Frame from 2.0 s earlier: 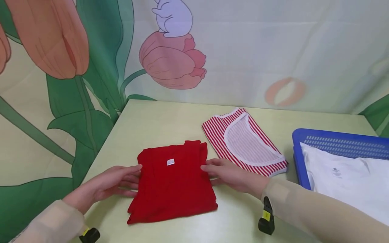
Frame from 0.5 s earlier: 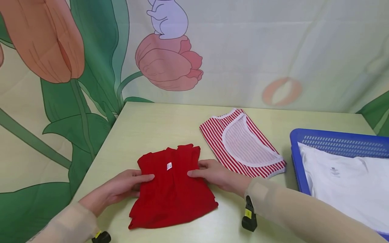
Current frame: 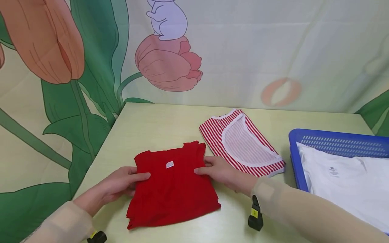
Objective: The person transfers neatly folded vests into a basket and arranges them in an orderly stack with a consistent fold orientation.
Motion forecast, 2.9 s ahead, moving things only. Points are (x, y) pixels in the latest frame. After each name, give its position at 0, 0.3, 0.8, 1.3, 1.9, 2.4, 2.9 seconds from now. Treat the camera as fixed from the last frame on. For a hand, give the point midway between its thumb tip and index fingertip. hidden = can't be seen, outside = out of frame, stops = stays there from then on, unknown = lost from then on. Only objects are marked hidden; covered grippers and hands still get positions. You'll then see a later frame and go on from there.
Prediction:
folded red vest: (173, 186) (174, 180) (189, 168) (208, 154) (233, 141) (258, 138) (293, 141)
left hand: (152, 169) (152, 163) (164, 151) (181, 138) (203, 125) (224, 122) (252, 123)
right hand: (190, 162) (194, 158) (209, 150) (228, 139) (251, 128) (273, 127) (305, 129)

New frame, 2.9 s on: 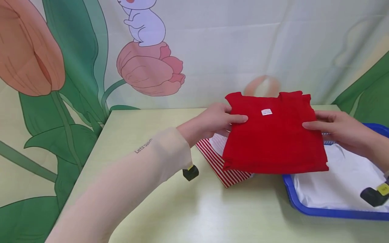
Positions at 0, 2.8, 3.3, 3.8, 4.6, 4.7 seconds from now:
folded red vest: (274, 134) hidden (344, 175) (346, 176) (342, 176) (342, 176)

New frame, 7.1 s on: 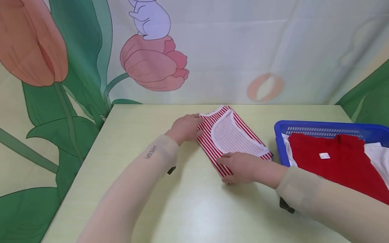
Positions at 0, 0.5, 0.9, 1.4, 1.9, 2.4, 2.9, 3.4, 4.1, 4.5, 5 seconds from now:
red and white striped vest: (232, 141) (232, 141) (231, 140) (226, 141) (220, 141) (221, 140) (220, 140) (208, 143) (197, 143) stops
left hand: (198, 125) (201, 126) (198, 129) (192, 132) (185, 137) (192, 131) (193, 135) (184, 143) (173, 146) (161, 133) (154, 134)
right hand: (213, 164) (213, 168) (213, 168) (212, 168) (214, 167) (215, 161) (216, 161) (213, 159) (204, 156) (202, 139) (206, 128)

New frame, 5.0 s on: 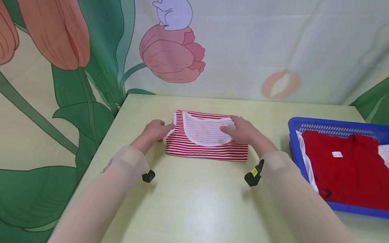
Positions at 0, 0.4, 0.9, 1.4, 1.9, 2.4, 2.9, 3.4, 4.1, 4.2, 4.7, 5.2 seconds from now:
red and white striped vest: (207, 136) (208, 135) (207, 136) (208, 137) (207, 139) (206, 139) (204, 140) (204, 139) (201, 137) (199, 135) (202, 121) (216, 119)
left hand: (167, 125) (167, 127) (168, 127) (172, 129) (175, 130) (179, 131) (182, 132) (176, 130) (173, 125) (173, 123) (176, 112) (186, 108)
right hand: (218, 121) (229, 123) (242, 127) (237, 128) (231, 128) (226, 130) (222, 132) (225, 131) (223, 124) (221, 121) (221, 103) (234, 101)

